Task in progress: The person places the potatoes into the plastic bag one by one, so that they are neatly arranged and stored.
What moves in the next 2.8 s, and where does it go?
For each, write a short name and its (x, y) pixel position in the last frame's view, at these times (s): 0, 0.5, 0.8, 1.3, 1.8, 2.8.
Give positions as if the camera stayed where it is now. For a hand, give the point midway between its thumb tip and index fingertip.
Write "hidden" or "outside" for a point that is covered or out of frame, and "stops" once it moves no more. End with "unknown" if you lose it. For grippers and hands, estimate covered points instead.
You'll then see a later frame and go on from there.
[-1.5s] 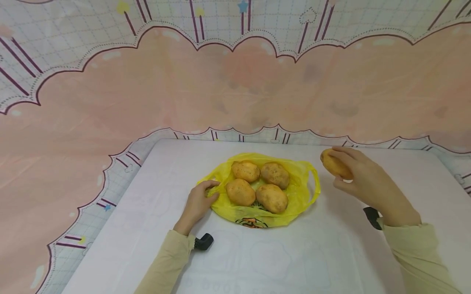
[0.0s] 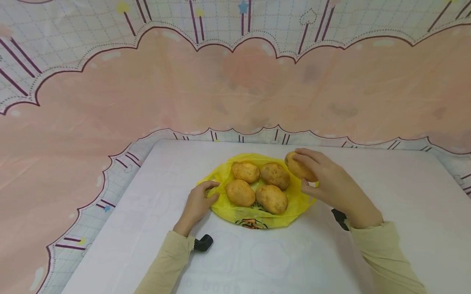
yellow-brown potato: (301, 167) (288, 172) (280, 175) (270, 178) (262, 178) (257, 180)
right hand: (294, 168) (280, 174) (271, 177) (261, 179) (254, 180) (246, 182)

